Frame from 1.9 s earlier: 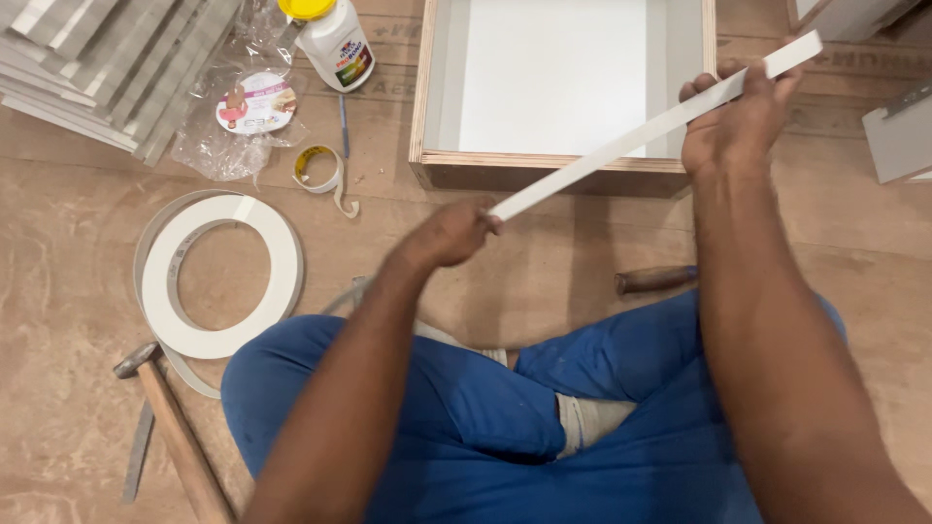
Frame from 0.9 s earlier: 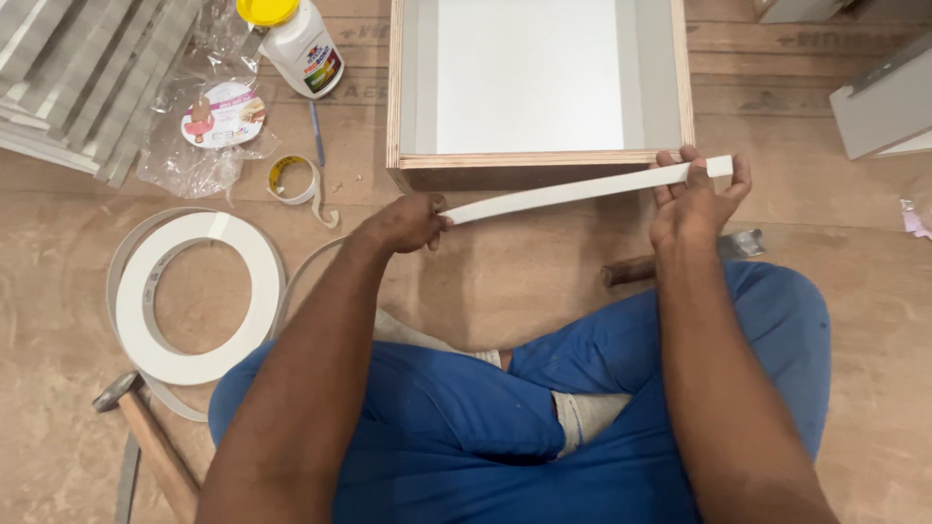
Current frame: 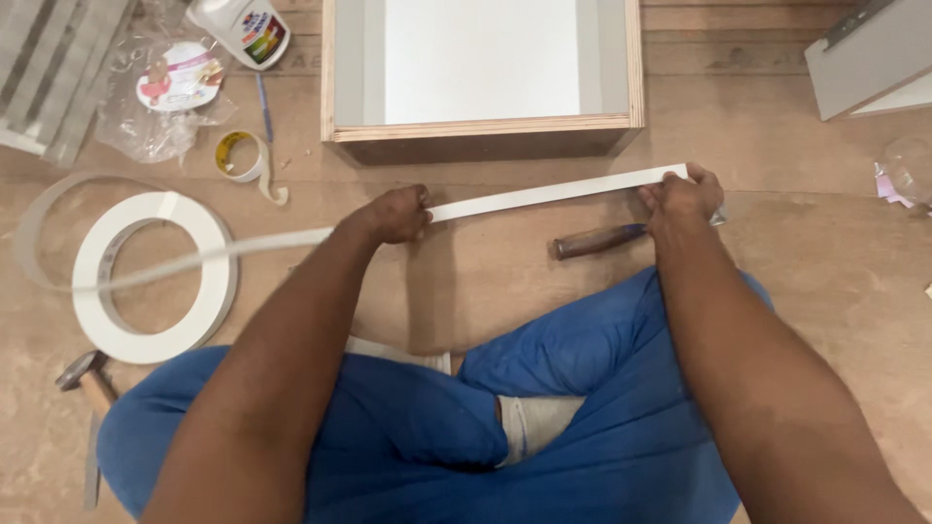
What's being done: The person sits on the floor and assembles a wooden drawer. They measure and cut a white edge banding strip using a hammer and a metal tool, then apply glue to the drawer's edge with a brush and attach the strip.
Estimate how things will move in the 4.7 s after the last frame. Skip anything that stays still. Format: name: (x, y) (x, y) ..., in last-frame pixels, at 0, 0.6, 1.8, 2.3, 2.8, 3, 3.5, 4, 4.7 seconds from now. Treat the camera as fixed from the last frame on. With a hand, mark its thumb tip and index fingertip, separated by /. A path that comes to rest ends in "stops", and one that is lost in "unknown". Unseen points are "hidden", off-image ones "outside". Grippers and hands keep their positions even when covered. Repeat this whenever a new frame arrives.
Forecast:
left hand: (428, 215)/(424, 211) (401, 214)/(404, 206) (417, 202)/(408, 191) (419, 199)/(415, 193) (417, 201)/(411, 195) (422, 202)/(415, 186) (428, 211)/(422, 186) (461, 246)/(446, 210) (459, 246)/(448, 223)
right hand: (668, 173)/(683, 161) (689, 185)/(710, 175) (647, 175)/(668, 168) (596, 190)/(642, 168) (599, 189)/(647, 169) (570, 198)/(625, 170) (448, 251)/(453, 203) (474, 243)/(457, 203) (602, 257)/(601, 231)

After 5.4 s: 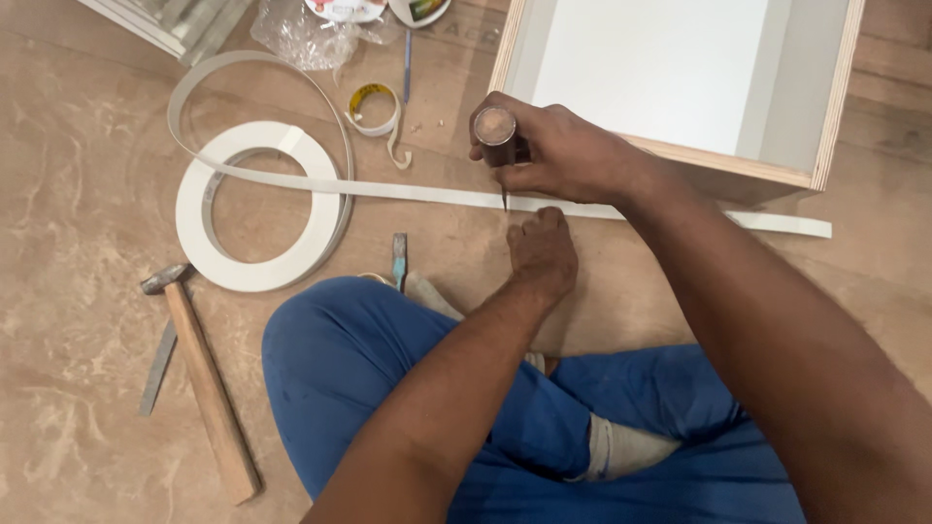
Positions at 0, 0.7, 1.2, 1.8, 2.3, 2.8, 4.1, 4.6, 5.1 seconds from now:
wooden-handled hammer: (204, 378) (204, 378) (204, 378) (167, 308) (172, 354) (418, 244) (376, 85) (417, 132) (422, 123)
wide chisel with brown handle: (499, 153) (514, 174) (527, 172) (528, 176) (530, 174) (540, 171) (517, 151) (452, 178) (469, 153)
roll of white edge banding: (259, 205) (259, 205) (259, 205) (259, 205) (259, 205) (259, 205) (259, 205) (259, 205) (240, 200)
cut white edge banding strip: (684, 218) (698, 215) (701, 218) (709, 206) stops
left hand: (559, 256)/(552, 218) (564, 258)/(551, 213) (562, 261)/(552, 215) (235, 309)/(201, 292) (201, 379)/(174, 395) (366, 344)/(343, 243) (377, 121)/(365, 96) (424, 107)/(424, 116) (283, 117)/(289, 119)
right hand: (501, 179)/(486, 140) (498, 190)/(489, 152) (513, 192)/(506, 156) (519, 199)/(519, 162) (525, 197)/(521, 161) (527, 196)/(525, 159) (503, 176)/(509, 156) (435, 162)/(462, 159) (615, 224)/(614, 187)

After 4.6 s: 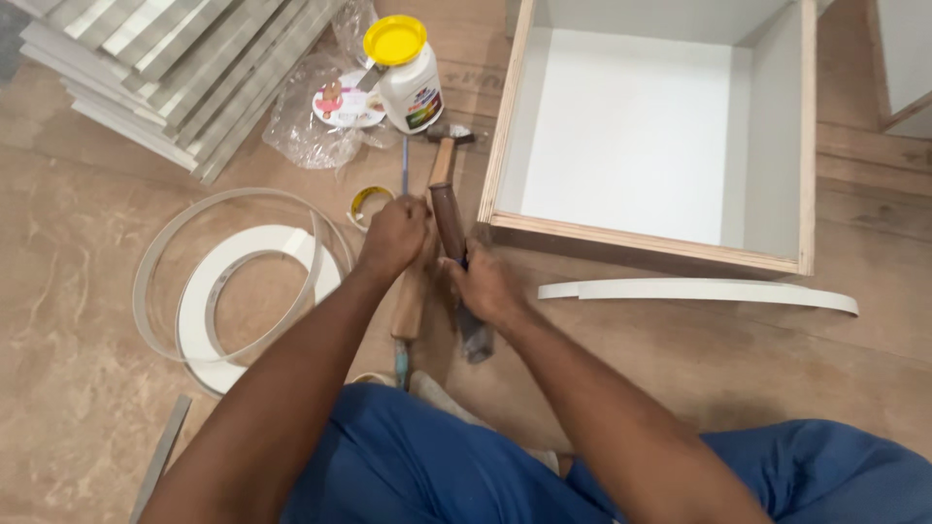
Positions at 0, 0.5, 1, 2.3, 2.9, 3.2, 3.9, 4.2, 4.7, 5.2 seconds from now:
wide chisel with brown handle: (460, 274) (473, 243) stops
cut white edge banding strip: (699, 288) (709, 289) (692, 314) (820, 260) (815, 261) (817, 269) (823, 295) (783, 315) (787, 312) (699, 295)
left hand: (429, 207)/(429, 215) (297, 221)/(302, 223) (300, 252)/(289, 244) (719, 287)/(713, 295) (692, 282)/(688, 301) (698, 300)/(686, 281) (573, 291)/(557, 290) (554, 295)/(549, 299) (609, 317)/(588, 318) (545, 278)/(549, 268)
right hand: (442, 258)/(467, 253) (618, 307)/(612, 272) (579, 302)/(595, 271) (813, 227)/(760, 154) (804, 222)/(757, 190) (818, 225)/(791, 210) outside outside outside/(931, 285) (732, 302)/(726, 307)

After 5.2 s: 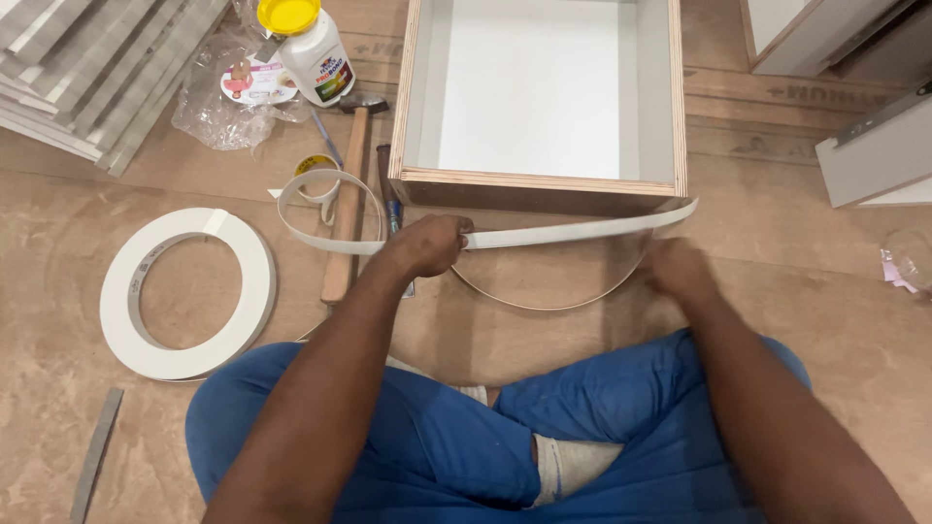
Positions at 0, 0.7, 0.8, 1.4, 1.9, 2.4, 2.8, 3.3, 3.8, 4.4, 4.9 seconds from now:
cut white edge banding strip: (582, 231) (584, 238) (590, 235) (596, 239) (594, 235) (594, 251) (589, 249) (591, 250) (590, 250) (587, 243) (577, 245)
cut white edge banding strip: (580, 303) (714, 274) stops
left hand: (463, 238)/(469, 230) (472, 246)/(477, 249) (480, 245)/(481, 255) (438, 277)/(445, 268) (439, 274)/(448, 273) (451, 263)/(451, 251) (452, 252)/(458, 242) (456, 248)/(464, 240) (456, 245)/(462, 230) (453, 245)/(456, 226) (399, 201)/(381, 200)
right hand: (639, 252)/(637, 258) (657, 267)/(659, 274) (615, 235)/(607, 248) (724, 194)/(718, 173) (720, 186)/(717, 176) (722, 225)/(706, 218) (700, 242)/(699, 243) (697, 246)/(707, 262) (697, 248)/(733, 237) (489, 272)/(471, 249) (476, 272)/(461, 245)

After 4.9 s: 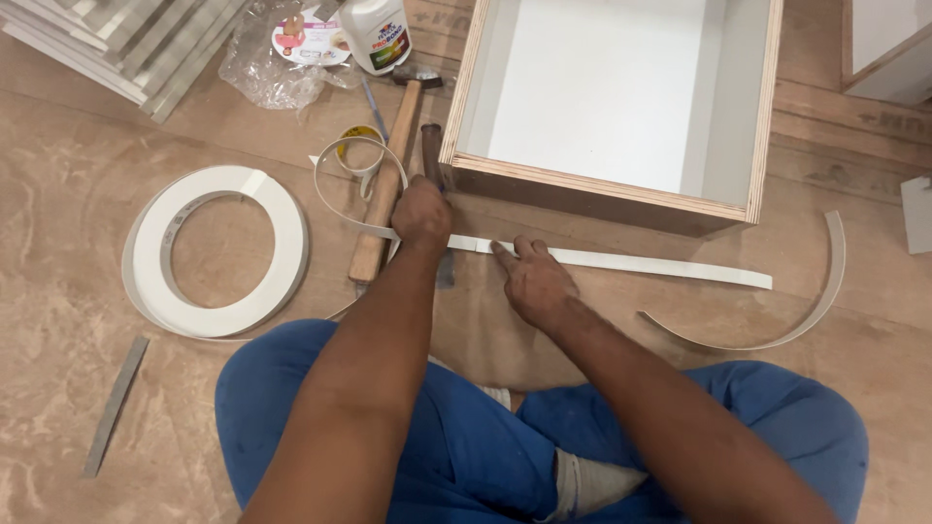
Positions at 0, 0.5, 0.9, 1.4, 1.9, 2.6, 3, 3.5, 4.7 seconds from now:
wide chisel with brown handle: (437, 204) (412, 146) (435, 198) (431, 203) (421, 203) (452, 192) (462, 208) (463, 218) (477, 210)
cut white edge banding strip: (626, 262) (633, 266) (636, 267) (637, 266) (638, 266) (636, 272) (642, 270) (646, 267) (654, 250)
left hand: (438, 192)/(420, 188) (433, 157)/(413, 128) (447, 215)/(451, 189) (460, 217)/(453, 207) (446, 223)/(444, 212) (475, 205)/(454, 191) (480, 222)/(457, 218) (484, 233)/(468, 229) (485, 224)/(481, 212)
right hand: (514, 277)/(500, 246) (506, 274)/(496, 245) (505, 270)/(494, 248) (502, 258)/(495, 256) (501, 252)/(483, 240) (502, 257)/(489, 245) (502, 258)/(490, 245) (501, 255)/(488, 238) (459, 223)/(477, 188)

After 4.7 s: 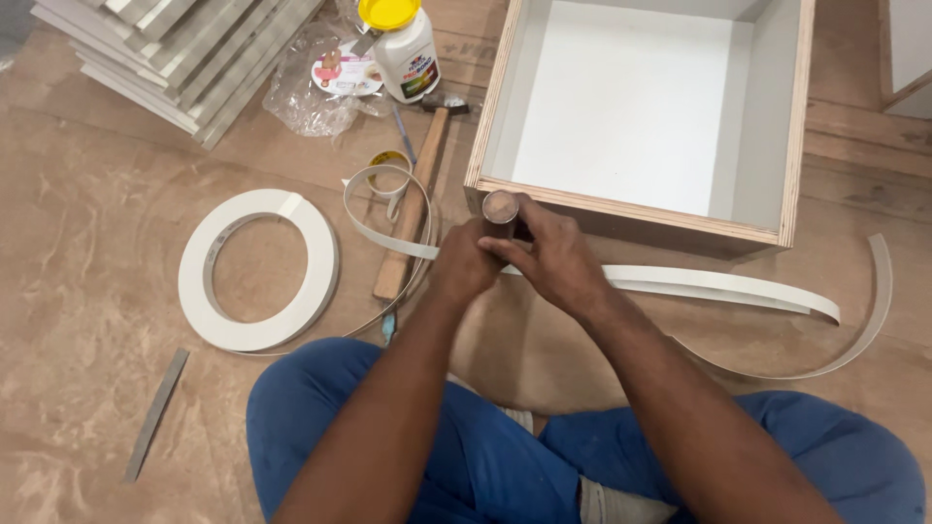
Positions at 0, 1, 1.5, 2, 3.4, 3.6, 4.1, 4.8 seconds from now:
wooden-handled hammer: (418, 195) (419, 143) (229, 92) (395, 233) (305, 282) (261, 301) (179, 306) (181, 329)
wide chisel with brown handle: (499, 230) (509, 231) (507, 234) (504, 228) (385, 249) (355, 260) (345, 256) (345, 256)
roll of white edge banding: (258, 269) (258, 269) (258, 269) (258, 269) (258, 269) (221, 264) (173, 272) (173, 272)
cut white edge banding strip: (677, 279) (677, 279) (677, 279) (677, 279) (677, 279) (677, 279) (697, 284) (638, 294)
left hand: (507, 243)/(503, 231) (433, 128)/(415, 128) outside (390, 266)/(365, 241) (326, 313)/(287, 264) (285, 312)/(259, 272) (337, 270)/(330, 244) (616, 290)/(618, 288)
right hand: (482, 242)/(500, 208) (487, 251)/(500, 219) (490, 251)/(504, 218) (490, 248)/(502, 215) (405, 211)/(412, 211) (381, 229)/(381, 227) (584, 290)/(590, 263) (621, 320)/(611, 322)

